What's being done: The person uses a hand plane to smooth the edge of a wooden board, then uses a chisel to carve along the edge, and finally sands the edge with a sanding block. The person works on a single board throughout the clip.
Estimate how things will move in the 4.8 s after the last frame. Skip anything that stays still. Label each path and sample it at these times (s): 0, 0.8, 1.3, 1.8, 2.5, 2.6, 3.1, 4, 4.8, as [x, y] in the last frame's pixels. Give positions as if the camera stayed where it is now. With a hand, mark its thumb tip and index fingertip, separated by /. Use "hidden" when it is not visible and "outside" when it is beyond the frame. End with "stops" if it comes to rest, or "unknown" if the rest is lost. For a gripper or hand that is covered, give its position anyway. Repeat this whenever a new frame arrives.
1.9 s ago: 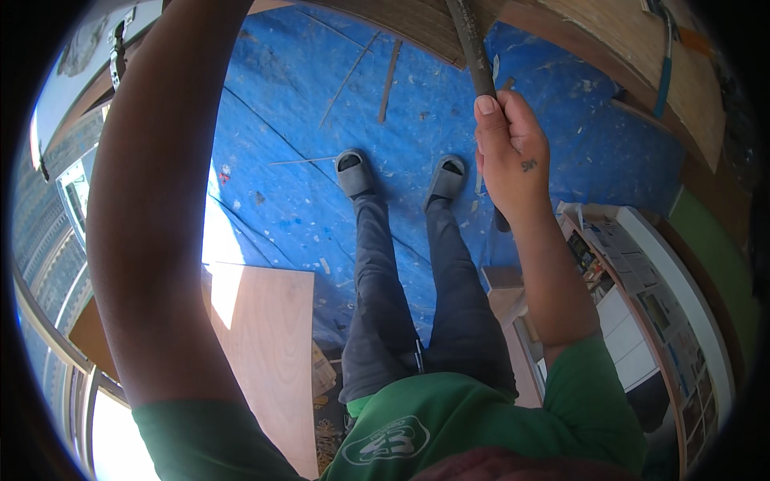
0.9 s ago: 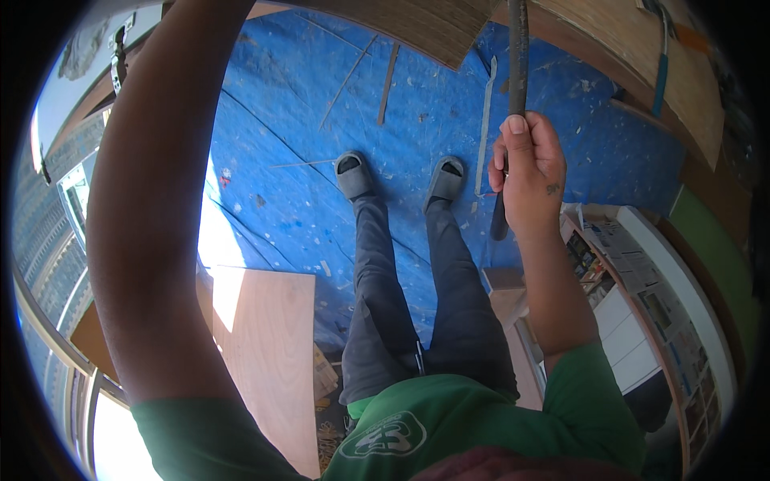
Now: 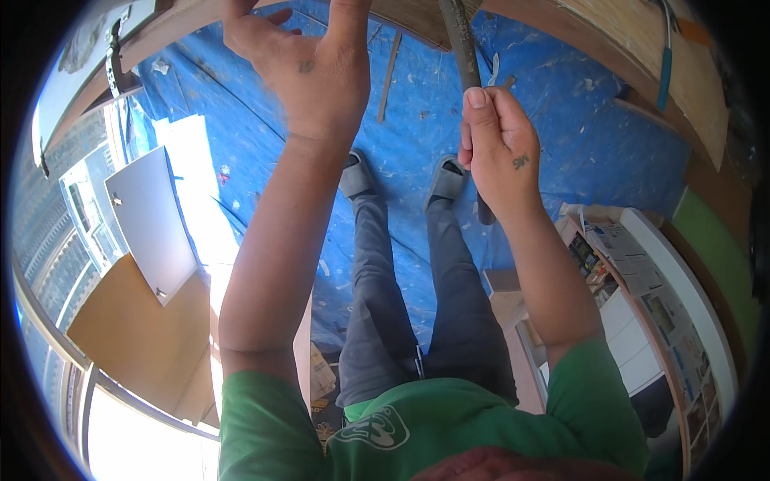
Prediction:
long dark metal file: [467, 63] [458, 52] [472, 72] [459, 63] [484, 76] [463, 80] [455, 59] [462, 57] [507, 119]
dark wood-grain board: [403, 12] [405, 11] [406, 7] [404, 7] outside outside outside outside outside
left hand: outside outside [370, 4]/[373, 20] [371, 4]/[373, 16] [437, 76]/[389, 53] [405, 53]/[395, 48] [384, 31]/[405, 34] [394, 29]/[408, 34] [422, 52]/[416, 27]
right hand: [469, 89]/[461, 117] [456, 76]/[454, 104] [470, 108]/[468, 132] [465, 95]/[464, 124] [491, 114]/[487, 137] [476, 121]/[478, 143] [467, 93]/[476, 123] [476, 93]/[481, 118] [509, 149]/[495, 170]

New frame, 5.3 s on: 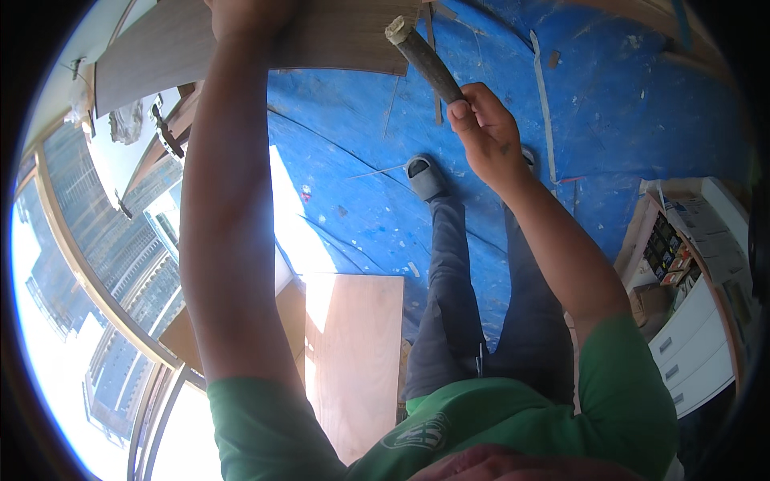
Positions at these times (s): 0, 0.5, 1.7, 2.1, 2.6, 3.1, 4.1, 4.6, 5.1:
long dark metal file: [443, 82] [387, 75] [414, 35] [438, 95] [431, 73] [434, 94] [461, 94] [411, 17] [410, 23]
dark wood-grain board: [277, 34] [278, 34] [276, 38] [278, 38] [288, 37] [295, 38] [286, 34] [279, 32] [264, 30]
right hand: [447, 109]/[445, 113] [403, 96]/[414, 96] [435, 72]/[450, 98] [460, 126]/[476, 142] [453, 112]/[479, 136] [456, 125]/[481, 144] [492, 155]/[485, 104] [453, 83]/[432, 31] [455, 88]/[427, 37]

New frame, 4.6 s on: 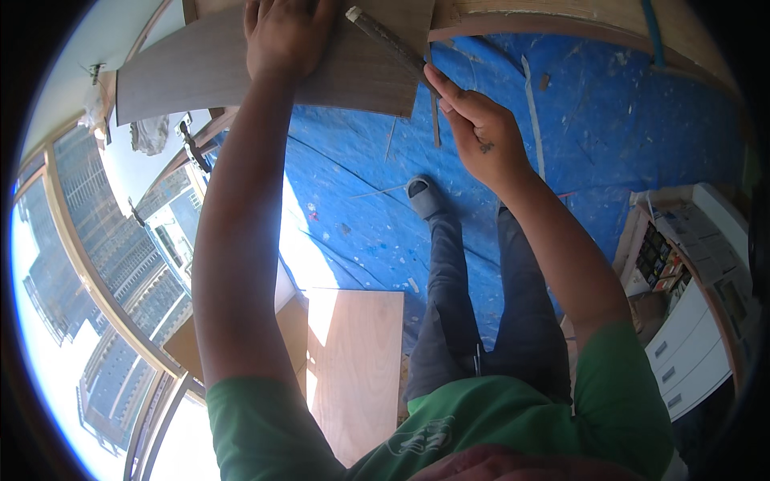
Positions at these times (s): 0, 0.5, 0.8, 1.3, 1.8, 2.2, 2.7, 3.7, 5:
long dark metal file: [413, 63] [411, 67] [416, 91] [427, 36] [531, 96] [503, 98] [469, 69] [425, 62] [429, 52]
dark wood-grain board: [301, 66] [287, 64] [287, 62] [291, 60] [285, 60] [289, 70] [289, 65] [289, 62] [293, 60]
right hand: [446, 117]/[429, 76] [447, 121]/[425, 80] [452, 135]/[433, 95] [455, 80]/[445, 40] [540, 147]/[521, 136] [521, 131]/[509, 157] [491, 103]/[481, 110] [468, 134]/[448, 81] [466, 117]/[446, 65]

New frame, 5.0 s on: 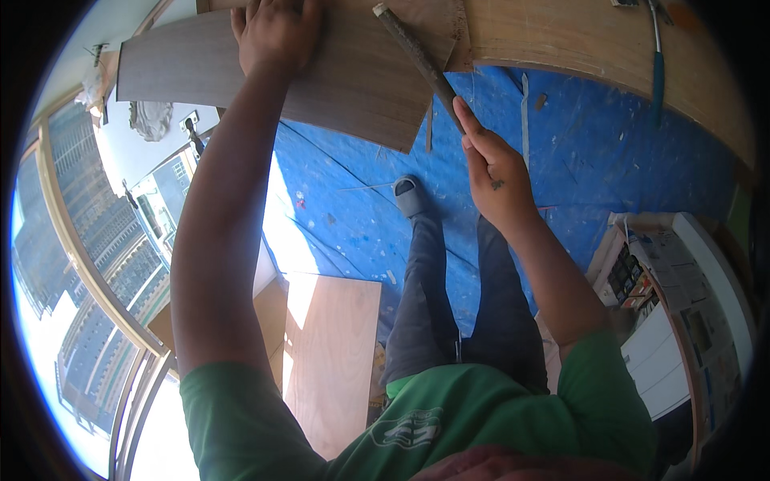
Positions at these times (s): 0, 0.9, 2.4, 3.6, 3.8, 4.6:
long dark metal file: [440, 87] [494, 64] [448, 86] [445, 39] [451, 104] [446, 105]
right hand: [463, 152]/[454, 105] [488, 97]/[492, 71] [470, 151]/[465, 109] [471, 114]/[465, 66] [473, 148]/[469, 107] [473, 151]/[462, 111]

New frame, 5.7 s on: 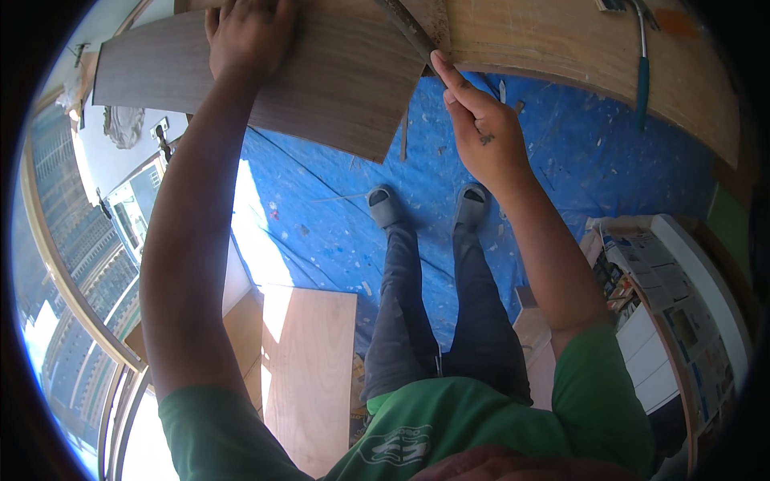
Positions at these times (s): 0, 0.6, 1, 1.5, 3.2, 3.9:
long dark metal file: [420, 41] [418, 72] [447, 27] [515, 179] [418, 107] [432, 42]
dark wood-grain board: [279, 77] [278, 77] [277, 76] [272, 72] [298, 79] [294, 75]
left hand: outside outside outside [407, 96]/[416, 44] outside outside
right hand: [445, 102]/[434, 55] [444, 147]/[431, 100] [459, 85]/[455, 42] [513, 225]/[519, 194] [442, 147]/[430, 104] [447, 102]/[441, 61]

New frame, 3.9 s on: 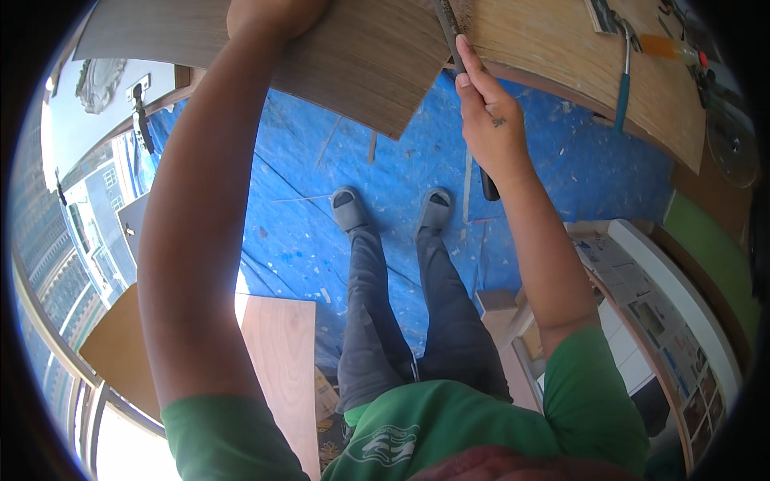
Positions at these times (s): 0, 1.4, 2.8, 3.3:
long dark metal file: [452, 34] [442, 58] [520, 231] [511, 233]
dark wood-grain board: [301, 46] [299, 44] [284, 20] [277, 21]
left hand: outside outside [426, 47]/[435, 12] [447, 20]/[430, 13]
right hand: [457, 91]/[456, 53] [445, 124]/[443, 84] [518, 261]/[520, 238] [511, 262]/[512, 239]

